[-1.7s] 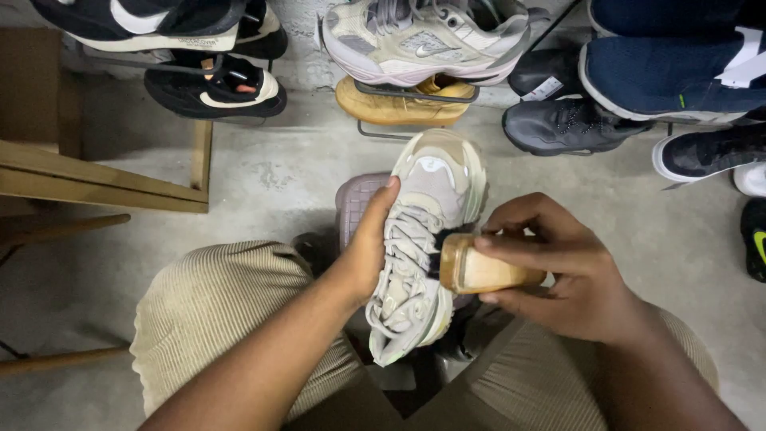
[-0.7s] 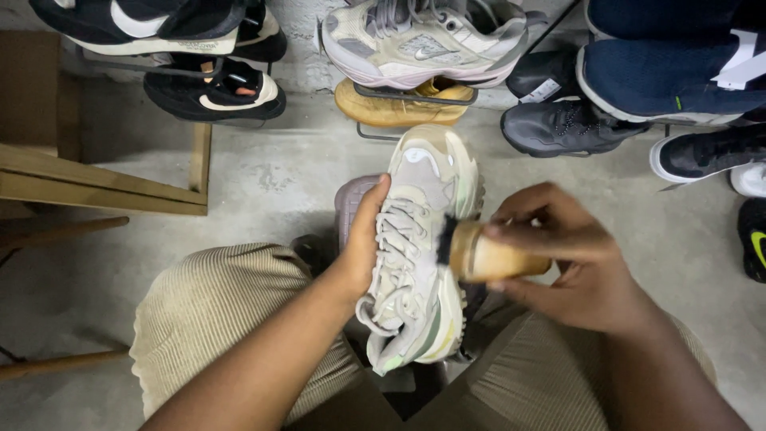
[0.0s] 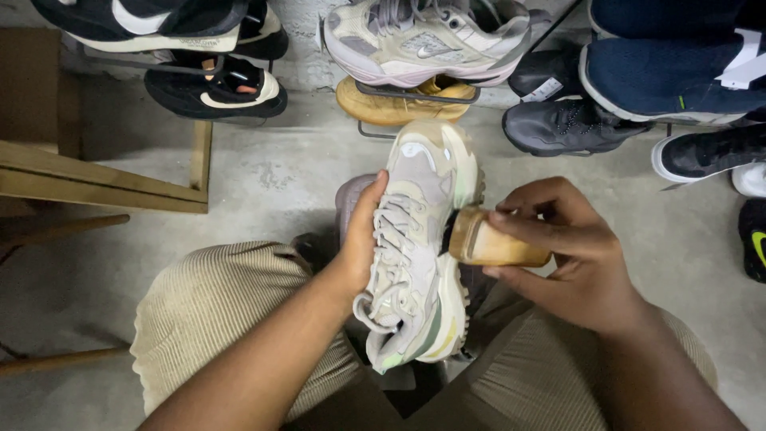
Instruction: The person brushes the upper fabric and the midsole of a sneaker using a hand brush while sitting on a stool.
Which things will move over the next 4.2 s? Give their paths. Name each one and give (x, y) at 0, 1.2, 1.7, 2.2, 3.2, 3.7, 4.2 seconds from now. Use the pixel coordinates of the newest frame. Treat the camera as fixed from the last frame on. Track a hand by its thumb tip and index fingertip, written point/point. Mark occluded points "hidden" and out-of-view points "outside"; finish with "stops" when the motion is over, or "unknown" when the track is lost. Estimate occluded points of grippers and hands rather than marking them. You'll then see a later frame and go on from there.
grey and cream chunky sneaker with green accents: (421, 247) (432, 241) (496, 186) (495, 197) (429, 238) (415, 216) (413, 220)
wooden hand brush with black bristles: (493, 239) (504, 225) (545, 214) (540, 234) (521, 199) (446, 274) (466, 235)
left hand: (388, 174)/(445, 177) (392, 167)/(389, 166) (348, 160)/(364, 160) (412, 243)/(445, 237) (390, 143)/(446, 152) (377, 164)/(415, 166) (359, 157)/(428, 142)
right hand: (487, 269)/(492, 213) (472, 246)/(466, 182) (540, 190)/(527, 149) (535, 218)/(515, 151) (530, 187)/(530, 153) (422, 292)/(422, 283) (474, 228)/(474, 217)

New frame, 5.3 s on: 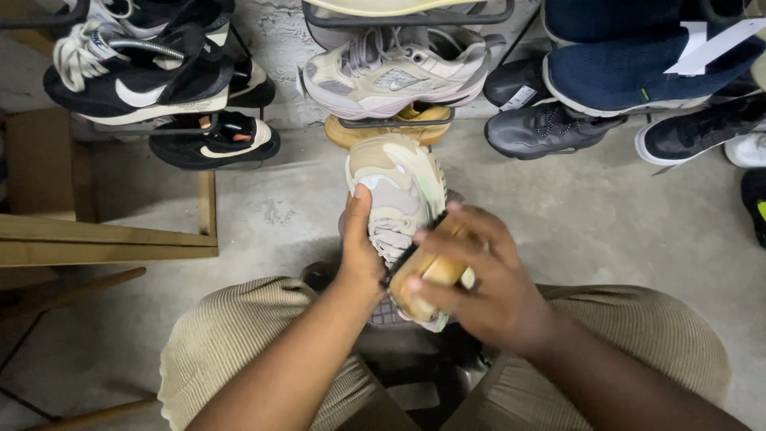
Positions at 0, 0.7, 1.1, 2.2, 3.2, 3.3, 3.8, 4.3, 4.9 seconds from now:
grey and cream chunky sneaker with green accents: (399, 225) (401, 223) (406, 234) (409, 240) (407, 230) (407, 229) (409, 235) (404, 227) (409, 241)
wooden hand brush with black bristles: (433, 268) (435, 269) (463, 210) (457, 237) (434, 276) (437, 267) (471, 209) (431, 279) (463, 218)
left hand: (359, 190)/(394, 172) (370, 193)/(388, 180) (364, 194)/(380, 170) (372, 186)/(382, 162) (380, 193)/(394, 194) (380, 194)/(391, 198) (366, 192)/(383, 180) (374, 193)/(390, 186) (360, 194)/(412, 178)
right hand: (409, 290)/(411, 275) (421, 284)/(416, 279) (477, 215)/(464, 186) (452, 249)/(453, 210) (406, 309)/(403, 313) (406, 299)/(410, 291) (473, 225)/(492, 174) (422, 339)/(403, 291) (459, 236)/(467, 185)

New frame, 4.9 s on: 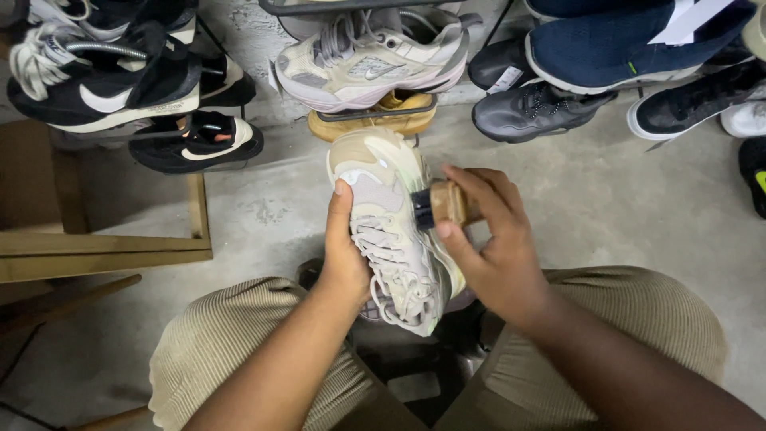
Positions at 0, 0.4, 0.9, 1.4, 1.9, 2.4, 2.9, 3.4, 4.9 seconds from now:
grey and cream chunky sneaker with green accents: (395, 230) (389, 219) (385, 224) (380, 220) (378, 213) (391, 229) (401, 238) (405, 247) (401, 262)
wooden hand brush with black bristles: (445, 204) (415, 269) (443, 204) (425, 240) (422, 259) (449, 199) (459, 213) (456, 217) (469, 215)
left hand: (340, 185)/(395, 166) (348, 182)/(398, 161) (321, 157)/(368, 146) (319, 179)/(385, 152) (327, 179)/(398, 156) (325, 181)/(390, 156) (346, 178)/(397, 156) (353, 170)/(419, 157) (358, 178)/(414, 178)
right hand: (442, 222)/(448, 170) (396, 350)/(397, 283) (446, 216)/(449, 173) (412, 274)/(424, 209) (410, 331)/(414, 253) (433, 224)/(455, 172) (431, 245)/(446, 197) (438, 244)/(450, 188) (462, 233)/(458, 197)

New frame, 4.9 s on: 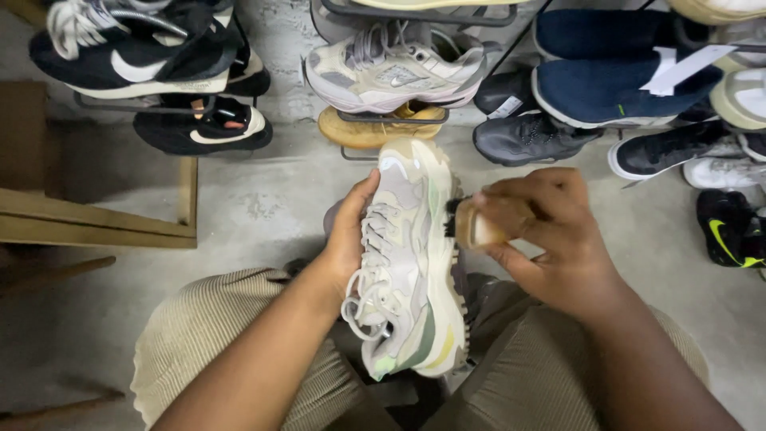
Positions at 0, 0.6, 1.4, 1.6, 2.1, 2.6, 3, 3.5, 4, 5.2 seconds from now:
grey and cream chunky sneaker with green accents: (409, 261) (403, 278) (372, 291) (381, 281) (388, 274) (397, 271) (405, 264) (408, 265) (407, 266) (401, 265)
wooden hand brush with black bristles: (485, 221) (483, 244) (458, 252) (471, 255) (478, 246) (475, 236) (493, 214) (494, 227) stops
left hand: (379, 174)/(430, 182) (400, 191)/(436, 200) (377, 204)/(409, 213) (375, 184)/(419, 193) (362, 185)/(417, 183) (367, 188)/(418, 180) (370, 191)/(437, 188) (365, 190)/(434, 181) (373, 192)/(440, 189) (360, 181)/(418, 179)
right hand: (475, 239)/(478, 204) (472, 266)/(465, 224) (444, 277)/(449, 230) (470, 274)/(467, 237) (472, 272)/(475, 221) (461, 270)/(480, 206) (475, 245)/(503, 179) (475, 259)/(500, 189) (468, 260)/(491, 194) (476, 249)/(482, 198)

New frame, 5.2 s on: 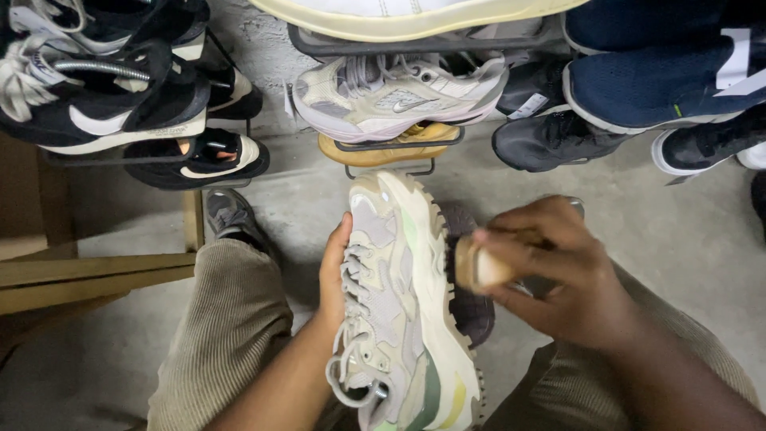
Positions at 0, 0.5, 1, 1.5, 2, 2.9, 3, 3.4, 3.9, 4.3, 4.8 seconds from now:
wooden hand brush with black bristles: (488, 261) (484, 258) (476, 259) (481, 259) (478, 262) (482, 259) (472, 282) (479, 263) (470, 266) (464, 287) (478, 260)
left hand: (350, 220)/(414, 208) (360, 219)/(419, 209) (374, 223)/(415, 225) (379, 226)/(419, 230) (372, 223)/(435, 224) (350, 221)/(415, 205) (347, 219)/(411, 201) (358, 220)/(420, 205) (363, 218)/(430, 212) (351, 216)/(417, 203) (357, 216)/(421, 202)
right hand: (477, 286)/(479, 236) (468, 285)/(477, 234) (462, 288)/(473, 230) (471, 288)/(478, 228) (474, 292)/(476, 235) (469, 290)/(480, 230) (464, 302)/(464, 252) (461, 290)/(472, 236) (462, 288)/(465, 242) (459, 310)/(449, 267) (458, 287)/(469, 235)

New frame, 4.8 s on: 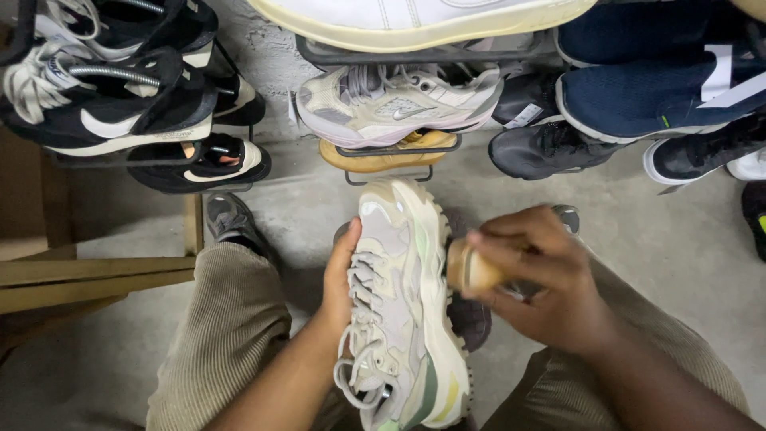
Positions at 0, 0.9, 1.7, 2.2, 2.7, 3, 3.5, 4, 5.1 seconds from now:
wooden hand brush with black bristles: (479, 265) (473, 284) (461, 249) (435, 302) (465, 232) (438, 290) (461, 251) (462, 243) (461, 265)
left hand: (360, 220)/(423, 207) (380, 233)/(429, 240) (353, 221)/(422, 209) (352, 221)/(428, 218) (353, 220)/(418, 207) (345, 217)/(421, 210) (346, 218)/(421, 206) (360, 221)/(420, 206) (366, 227)/(408, 226)
right hand: (458, 291)/(471, 239) (469, 305)/(471, 264) (469, 255)/(468, 220) (412, 331)/(420, 315) (467, 253)/(478, 198) (442, 301)/(428, 289) (463, 262)/(475, 225) (481, 248)/(473, 214) (472, 252)/(469, 239)

